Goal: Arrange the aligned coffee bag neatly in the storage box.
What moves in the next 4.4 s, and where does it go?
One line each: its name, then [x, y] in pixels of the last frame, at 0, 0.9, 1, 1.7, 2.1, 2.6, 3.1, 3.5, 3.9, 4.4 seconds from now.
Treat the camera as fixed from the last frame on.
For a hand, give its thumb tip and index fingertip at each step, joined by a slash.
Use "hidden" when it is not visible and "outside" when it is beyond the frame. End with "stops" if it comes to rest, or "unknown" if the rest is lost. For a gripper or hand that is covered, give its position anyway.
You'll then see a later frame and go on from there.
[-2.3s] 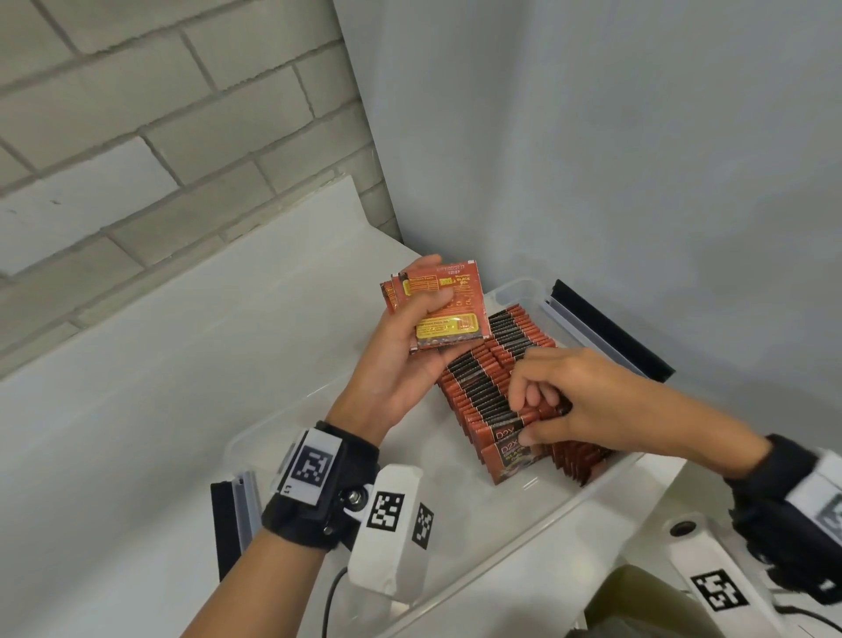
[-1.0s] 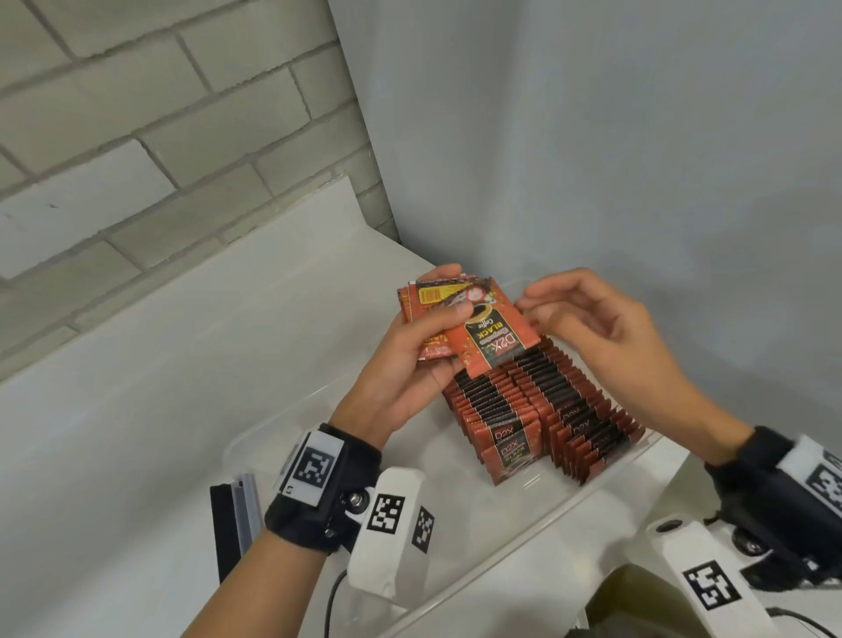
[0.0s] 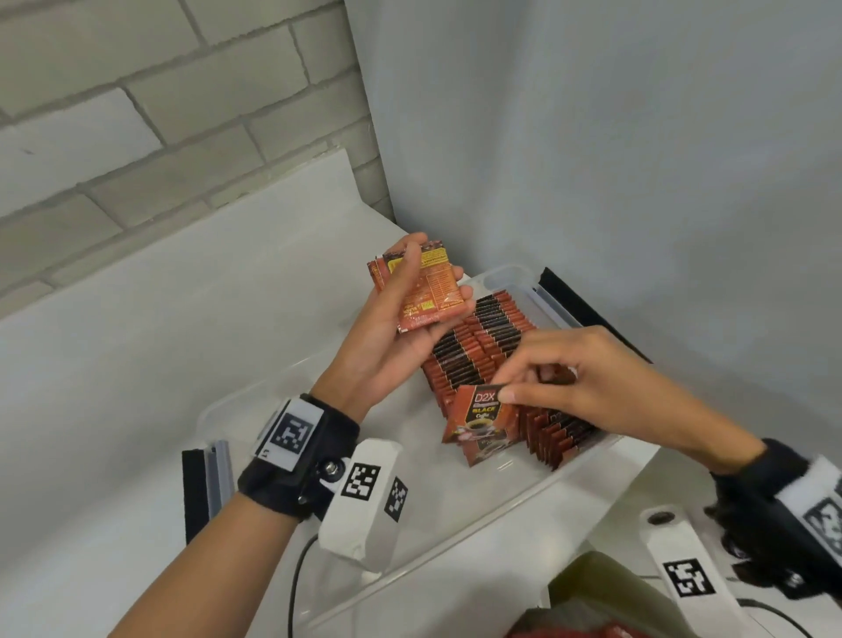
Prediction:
stack of red coffee sachets: [421, 285] [434, 299] [433, 303] [451, 319] [442, 309] [439, 304] [433, 301] [436, 302] [440, 308] [452, 322]
red coffee sachet: [480, 413] [491, 439] [491, 439] [491, 439] [491, 439] [491, 439] hidden hidden hidden hidden
red coffee sachet: hidden [450, 303] [464, 308] [504, 326] [491, 347] [486, 355] [491, 437] [498, 442] [499, 452] [499, 452]
red coffee sachet: hidden hidden hidden hidden hidden hidden hidden hidden [465, 322] [500, 317]
left hand: [420, 252]/[433, 245] [455, 283]/[455, 250] [468, 292]/[463, 255] [459, 270]/[486, 280] [481, 318]/[485, 273] [477, 304]/[482, 269] [444, 272]/[462, 252] [445, 282]/[463, 249] [474, 305]/[475, 256] [443, 259]/[490, 283]
right hand: [501, 399]/[488, 390] [490, 376]/[488, 357] [494, 352]/[489, 334] [523, 329]/[526, 312] [521, 341]/[514, 325] [515, 343]/[502, 319] [500, 427]/[507, 414] [500, 439]/[497, 405] [481, 387]/[491, 365] [522, 333]/[529, 323]

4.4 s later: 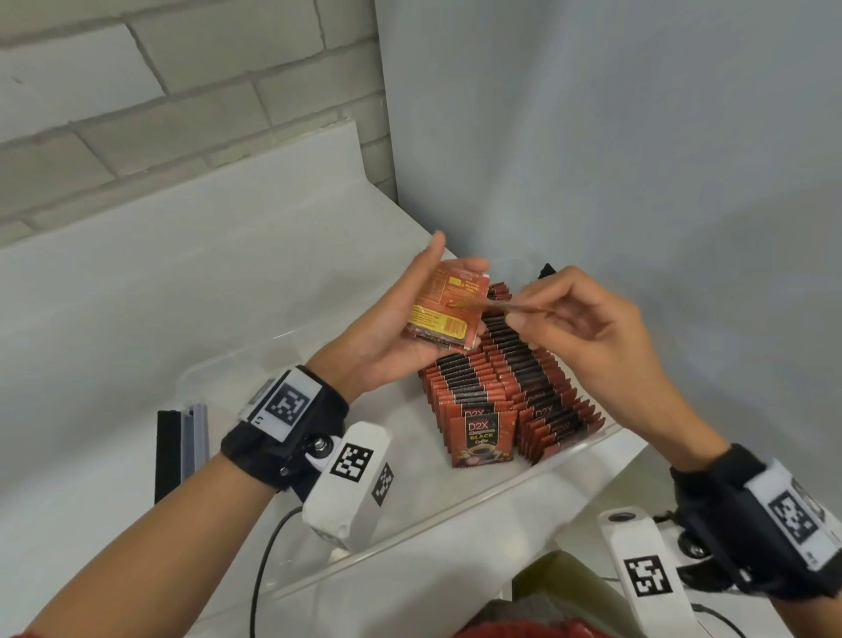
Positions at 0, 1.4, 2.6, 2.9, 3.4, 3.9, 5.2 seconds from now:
stack of red coffee sachets: [447, 305] [420, 271] [437, 289] [443, 291] [451, 308] [426, 276] hidden
red coffee sachet: [497, 304] [465, 392] [485, 448] [485, 448] [485, 448] [485, 448] hidden
red coffee sachet: hidden hidden [461, 305] [478, 307] [476, 354] [481, 308] [487, 455]
left hand: [445, 240]/[490, 270] [429, 233]/[446, 223] [481, 306]/[485, 246] [429, 227]/[487, 256] [487, 328]/[508, 295] [465, 281]/[470, 240] [460, 281]/[460, 240]
right hand: [517, 324]/[525, 314] [489, 377]/[489, 371] [483, 351]/[482, 324] [509, 323]/[512, 317] [509, 330]/[494, 310] [493, 337]/[502, 337] [472, 432]/[492, 403]

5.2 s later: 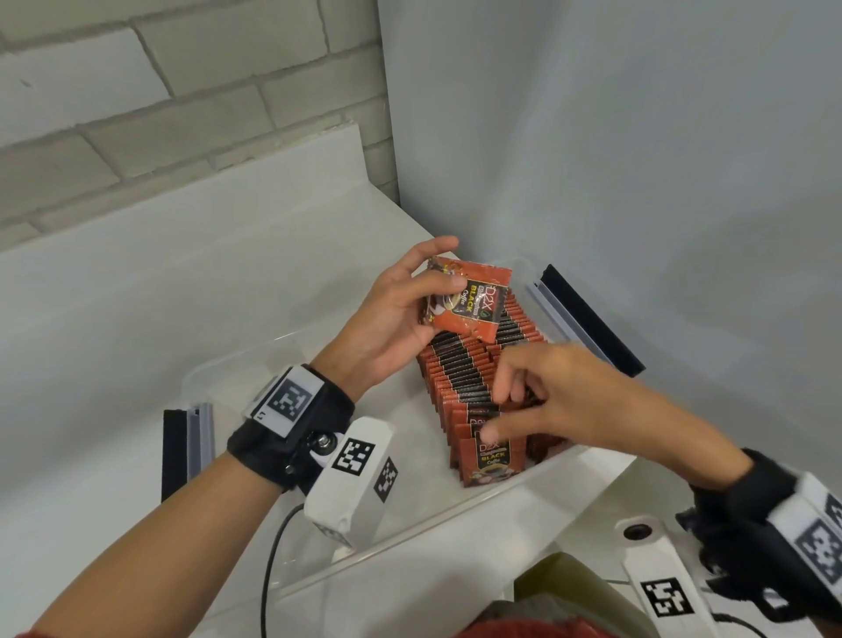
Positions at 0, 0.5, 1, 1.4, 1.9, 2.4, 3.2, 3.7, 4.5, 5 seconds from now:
red coffee sachet: [467, 299] [484, 300] [495, 461] hidden hidden hidden hidden hidden hidden hidden
stack of red coffee sachets: hidden hidden [297, 415] [297, 415] [297, 415] [297, 415] [297, 415] [287, 420] [301, 395] [414, 281]
red coffee sachet: hidden hidden hidden hidden hidden hidden hidden [335, 467] [367, 420] hidden
left hand: [464, 281]/[464, 241] [487, 280]/[479, 254] [438, 348]/[442, 403] [447, 368]/[466, 424] [451, 364]/[476, 421] [429, 337]/[449, 376] [457, 364]/[456, 435] [296, 400]/[356, 384] [329, 390]/[338, 372] [451, 248]/[466, 260]
right hand: [477, 431]/[496, 402] [517, 294]/[518, 297] [490, 442]/[485, 440] [435, 479]/[504, 515] [420, 516]/[460, 484] [426, 496]/[490, 501] [437, 483]/[511, 502] [353, 469]/[350, 483] [324, 420]/[351, 428] [459, 305]/[475, 277]

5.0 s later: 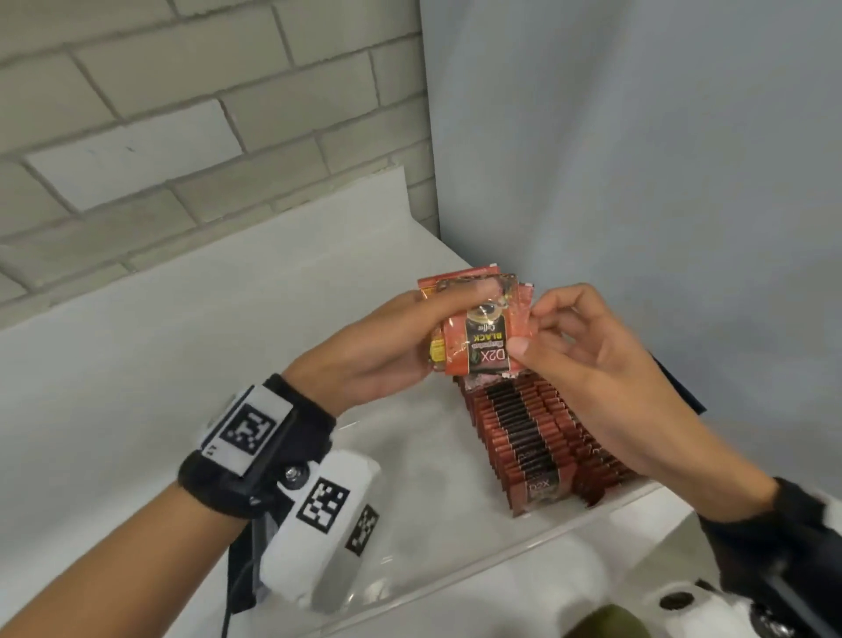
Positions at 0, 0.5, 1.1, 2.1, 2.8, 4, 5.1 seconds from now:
stack of red coffee sachets: [474, 325] [521, 343] [517, 345] [525, 332] [540, 349] [538, 367] [477, 319]
left hand: [506, 291]/[517, 300] [523, 292]/[551, 298] [508, 310]/[517, 311] [518, 316]/[547, 322] [554, 353]/[591, 348] [560, 360]/[568, 363] [492, 293]/[505, 290]
right hand: [514, 345]/[529, 318] [534, 342]/[567, 302] [547, 344]/[553, 306] [554, 331]/[542, 307] [507, 419]/[494, 333] [492, 419]/[506, 319] [574, 391]/[547, 359]

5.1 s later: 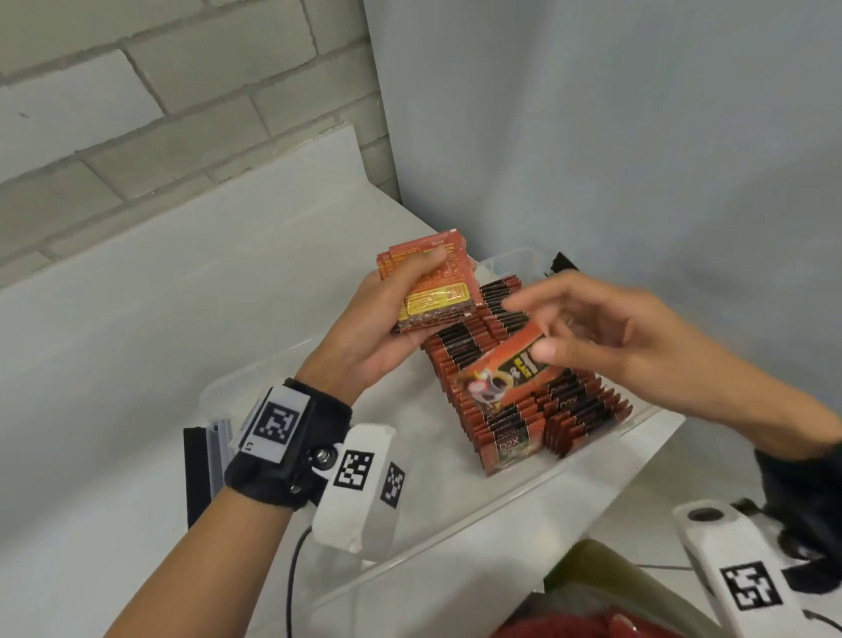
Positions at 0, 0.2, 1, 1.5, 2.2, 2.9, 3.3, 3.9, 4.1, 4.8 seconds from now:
stack of red coffee sachets: [430, 280] [430, 282] [442, 292] [435, 300] [443, 307] [431, 283] [434, 283] [436, 288] [441, 288] [450, 301]
red coffee sachet: [509, 370] [511, 428] [512, 456] [513, 454] [513, 454] [513, 454] hidden hidden hidden hidden
red coffee sachet: hidden hidden hidden [484, 289] [501, 333] [506, 282] [514, 430] [517, 461] stops
left hand: [447, 253]/[462, 248] [441, 256]/[454, 253] [469, 277]/[472, 265] [480, 276]/[496, 270] [496, 293]/[512, 277] [475, 271]/[486, 251] [455, 259]/[474, 241] [461, 268]/[477, 246] [473, 275]/[477, 258] [494, 274]/[501, 258]
right hand: [533, 346]/[505, 317] [528, 411]/[518, 404] [499, 444]/[501, 429] [520, 319]/[519, 308] [540, 288]/[521, 278] [536, 303]/[531, 294] [539, 411]/[521, 405] [518, 452]/[511, 451] [518, 451]/[507, 450] [501, 340]/[506, 323]

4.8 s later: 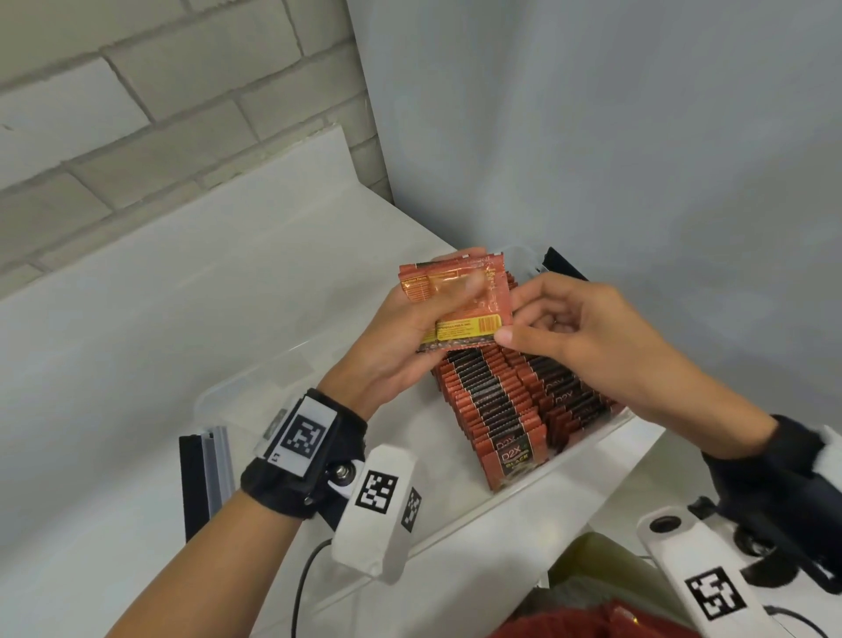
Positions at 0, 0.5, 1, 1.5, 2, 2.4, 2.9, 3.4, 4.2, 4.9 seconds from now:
stack of red coffee sachets: [441, 300] [448, 324] [421, 286] [412, 284] [423, 290] [423, 292] [430, 292] [430, 298] [431, 292] [435, 298]
red coffee sachet: [467, 305] [490, 323] [478, 298] [487, 281] [513, 456] stops
red coffee sachet: hidden hidden hidden hidden hidden hidden [442, 297] [480, 285] [484, 290] [495, 328]
left hand: [484, 270]/[491, 255] [485, 284]/[515, 288] [464, 271]/[475, 238] [444, 249]/[459, 228] [431, 244]/[454, 231] [440, 263]/[455, 232] [457, 266]/[464, 234] [420, 230]/[479, 255] [463, 265]/[477, 257] [459, 254]/[484, 254]
right hand: [494, 337]/[498, 319] [516, 301]/[499, 282] [532, 272]/[511, 281] [508, 307]/[524, 305] [515, 441]/[513, 436] [515, 455]/[509, 450] [511, 421]/[503, 420] [503, 312]/[499, 293] [489, 328]/[483, 324] [543, 313]/[532, 309]

